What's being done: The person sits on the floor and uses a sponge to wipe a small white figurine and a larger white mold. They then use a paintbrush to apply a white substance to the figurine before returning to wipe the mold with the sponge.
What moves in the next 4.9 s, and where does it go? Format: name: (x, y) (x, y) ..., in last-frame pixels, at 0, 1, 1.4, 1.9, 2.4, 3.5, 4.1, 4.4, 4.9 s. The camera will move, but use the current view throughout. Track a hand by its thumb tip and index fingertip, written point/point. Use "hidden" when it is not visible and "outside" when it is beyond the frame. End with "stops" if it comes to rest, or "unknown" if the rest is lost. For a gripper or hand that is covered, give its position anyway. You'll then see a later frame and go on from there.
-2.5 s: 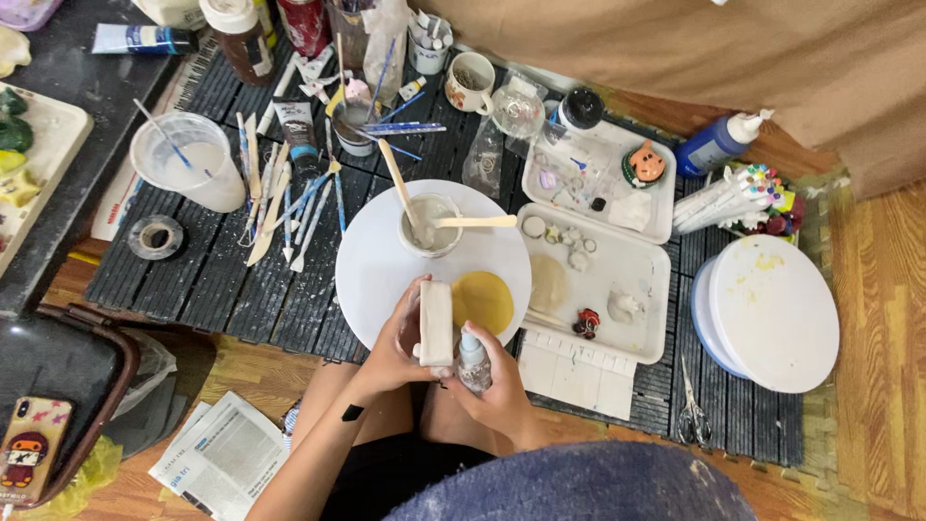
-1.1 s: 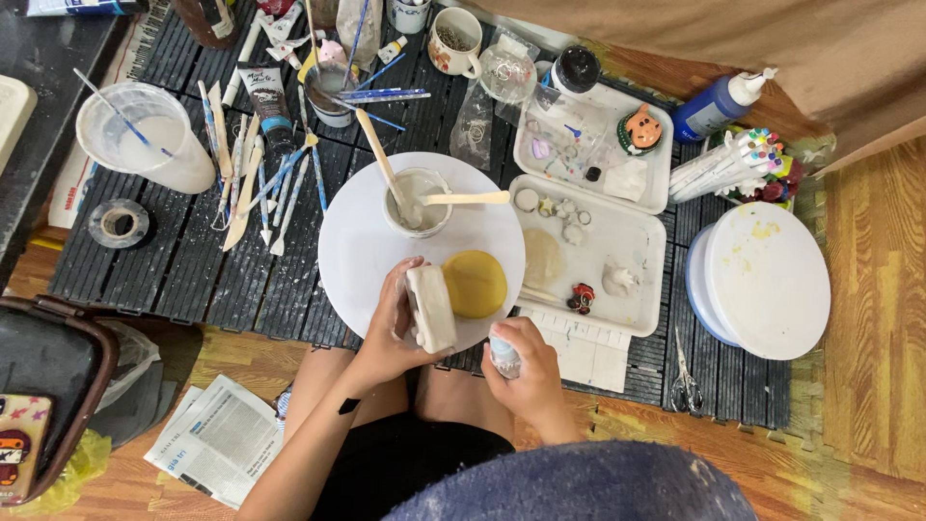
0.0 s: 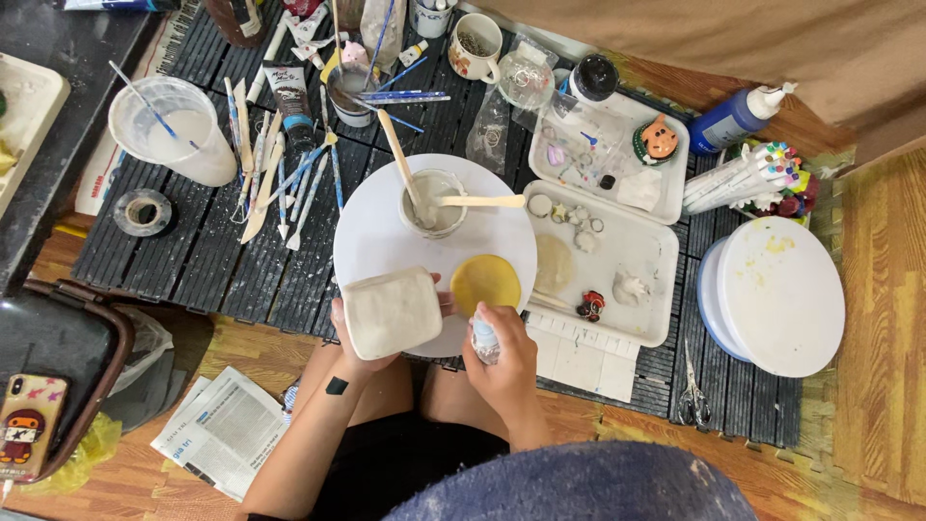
white rectangular clay mold: (391, 313) (396, 295) (403, 298) (438, 319) (450, 320) (401, 307) (405, 301) (408, 307) (418, 313)
small clear spray bottle: (485, 340) (479, 346) (474, 352) (491, 359) (497, 335) (524, 321) (536, 221) stops
round yellow sponge: (485, 287) (485, 287) (485, 287) (485, 287) (485, 287) (485, 287) (485, 287) (489, 307) (498, 312)
left hand: (328, 294)/(429, 274) (338, 279)/(420, 263) (341, 290)/(415, 266) (412, 335)/(432, 272) (447, 347)/(445, 278) (362, 278)/(440, 275) (346, 280)/(431, 269) (352, 274)/(430, 263) (369, 279)/(437, 266)
right hand: (468, 332)/(481, 305) (463, 342)/(480, 315) (455, 348)/(465, 329) (477, 358)/(476, 345) (500, 344)/(465, 326) (494, 315)/(529, 291) (506, 262)/(573, 247) (476, 330)/(503, 308) (504, 320)/(513, 301)

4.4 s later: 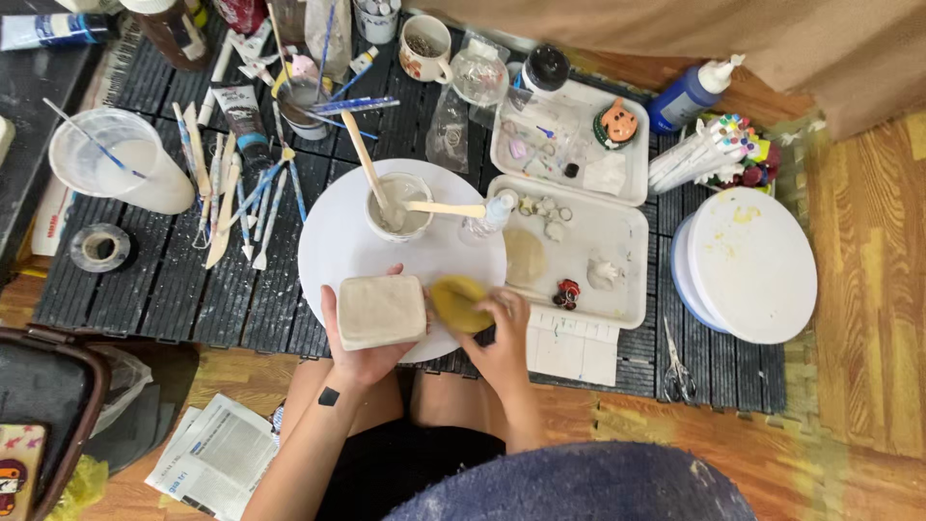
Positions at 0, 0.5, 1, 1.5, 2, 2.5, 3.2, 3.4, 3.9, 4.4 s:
white rectangular clay mold: (382, 311) (392, 317) (402, 320) (402, 328) (407, 334) (411, 331) (418, 335) (418, 339) (426, 328) (430, 331)
round yellow sponge: (460, 304) (470, 308) (485, 324) (452, 354) (436, 326) (447, 325) (457, 320) (441, 353) (426, 375) (417, 382)
left hand: (321, 284)/(399, 265) (338, 287)/(406, 267) (352, 289)/(415, 270) (360, 308)/(414, 277) (377, 324)/(418, 282) (386, 330)/(423, 283) (385, 327)/(429, 287) (387, 326)/(432, 285) (391, 326)/(434, 281) (397, 319)/(441, 280)
right hand: (454, 327)/(478, 303) (481, 314)/(487, 294) (489, 329)/(492, 302) (479, 373)/(452, 357) (429, 342)/(432, 327) (437, 333)/(443, 320) (440, 327)/(446, 322) (431, 352)/(435, 338) (404, 372)/(415, 359) (428, 381)/(427, 388)

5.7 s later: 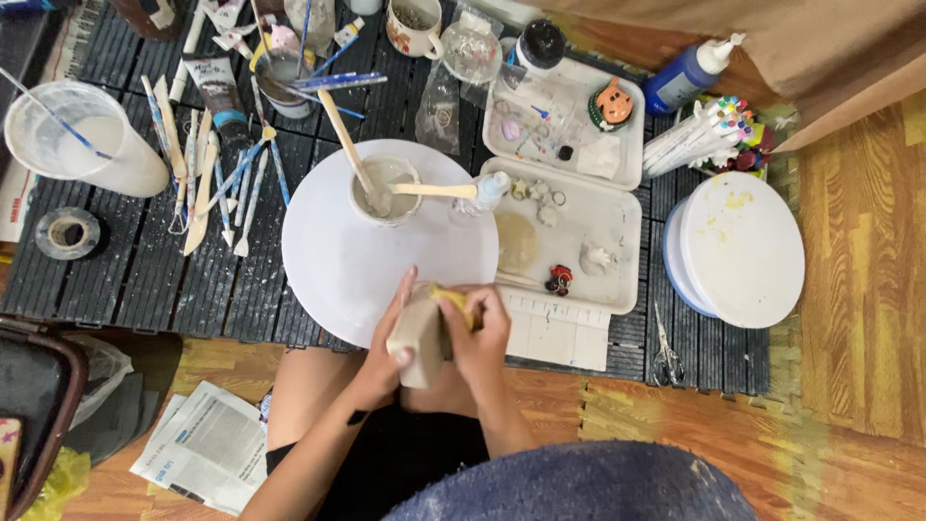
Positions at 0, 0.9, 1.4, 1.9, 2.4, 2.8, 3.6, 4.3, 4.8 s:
white rectangular clay mold: (418, 337) (404, 313) (400, 310) (395, 310) (392, 307) (397, 324) (400, 318) stops
round yellow sponge: (454, 301) (423, 289) (421, 286) (433, 334) (408, 317) (387, 302) (388, 286) (402, 292) (409, 316)
left hand: (406, 352)/(409, 272) (429, 359)/(376, 256) (420, 355)/(391, 264) (415, 351)/(387, 263) (412, 350)/(388, 265) (416, 355)/(386, 261) (416, 351)/(384, 258) (415, 357)/(393, 270) (418, 349)/(392, 271)
right hand: (448, 303)/(467, 315) (416, 289)/(409, 269) (412, 290)/(408, 274) (417, 331)/(417, 326) (411, 345)/(387, 339) (396, 300)/(370, 281) (401, 286)/(380, 271) (430, 307)/(405, 296) (426, 361)/(408, 361)

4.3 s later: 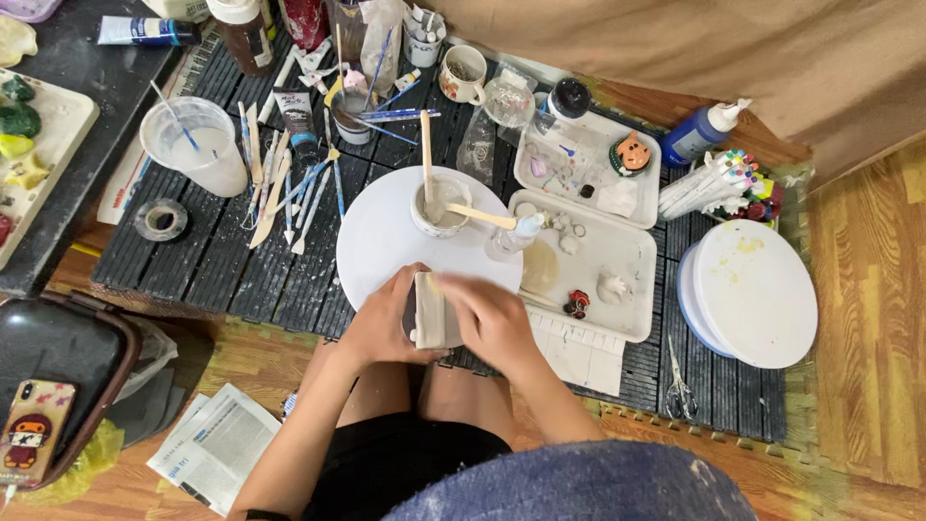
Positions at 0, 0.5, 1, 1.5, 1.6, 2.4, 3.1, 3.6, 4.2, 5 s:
white rectangular clay mold: (431, 310) (428, 307) (428, 312) (425, 311) (428, 310) (428, 311) (430, 311) (381, 299) (292, 354) (331, 343)
round yellow sponge: (435, 285) (439, 308) (443, 331) (447, 351) (448, 342) (458, 285) (478, 356) (481, 338) (198, 133) (228, 135)
left hand: (438, 354)/(426, 270) (441, 346)/(426, 270) (443, 350)/(424, 268) (441, 352)/(424, 271) (440, 354)/(424, 273) (433, 354)/(420, 268) (441, 352)/(424, 261) (414, 333)/(358, 259) (299, 391)/(277, 303) (346, 373)/(313, 295)
right hand: (458, 302)/(438, 288) (449, 354)/(435, 349) (444, 298)/(428, 290) (465, 352)/(454, 349) (469, 306)/(456, 293) (454, 290)/(447, 272) (485, 336)/(485, 310) (480, 328)/(493, 284) (216, 137)/(183, 118) (229, 140)/(211, 111)

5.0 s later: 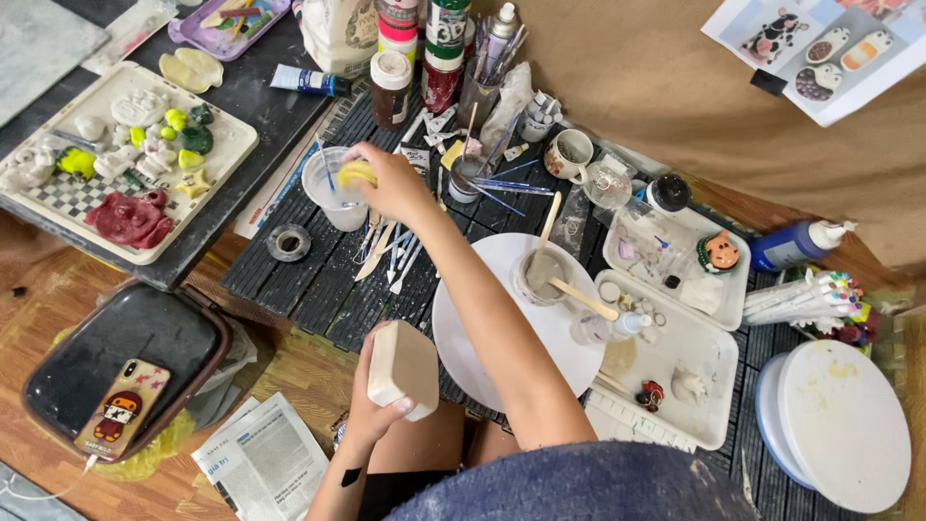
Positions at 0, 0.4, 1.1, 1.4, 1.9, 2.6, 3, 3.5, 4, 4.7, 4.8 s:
white rectangular clay mold: (402, 369) (465, 332) (495, 356) (494, 354) (497, 350) (494, 348) (491, 349) (493, 356) (492, 338) stops
round yellow sponge: (356, 177) (488, 299) (526, 346) (501, 413) (493, 406) (521, 382) (492, 397) (538, 366) (525, 370) (487, 347) (491, 367)
left hand: (413, 400)/(393, 323) (474, 374)/(459, 292) (495, 401)/(505, 316) (493, 398)/(504, 314) (491, 396)/(506, 309) (489, 385)/(497, 310) (489, 390)/(496, 310) (485, 381)/(491, 311) (506, 376)/(477, 286) (494, 371)/(496, 306) (492, 373)/(497, 308)
right hand: (356, 180)/(349, 156) (478, 305)/(489, 284) (527, 359)/(522, 338) (515, 411)/(501, 402) (513, 417)/(495, 407) (519, 383)/(510, 368) (504, 400)/(484, 393) (531, 370)/(532, 358) (518, 370)/(519, 357) (501, 355)/(488, 340) (505, 364)/(487, 355)

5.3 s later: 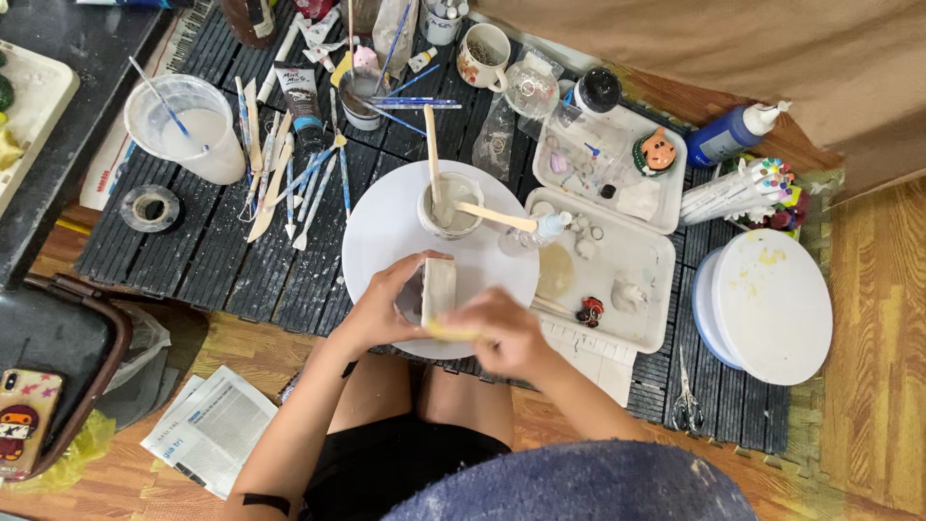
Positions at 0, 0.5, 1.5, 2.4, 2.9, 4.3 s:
white rectangular clay mold: (437, 292) (438, 294) (434, 294) (449, 316) (435, 313) (438, 311)
round yellow sponge: (451, 331) (465, 300) (463, 328) (485, 333) (457, 297) (447, 370)
left hand: (446, 330)/(445, 257) (443, 335)/(443, 256) (442, 334)/(446, 260) (447, 367)/(455, 285) (436, 360)/(435, 271) (434, 353)/(435, 269)
right hand: (469, 322)/(445, 320) (477, 303)/(459, 296) (473, 323)/(455, 314) (475, 333)/(475, 320) (463, 301)/(456, 291) (464, 366)/(448, 368)

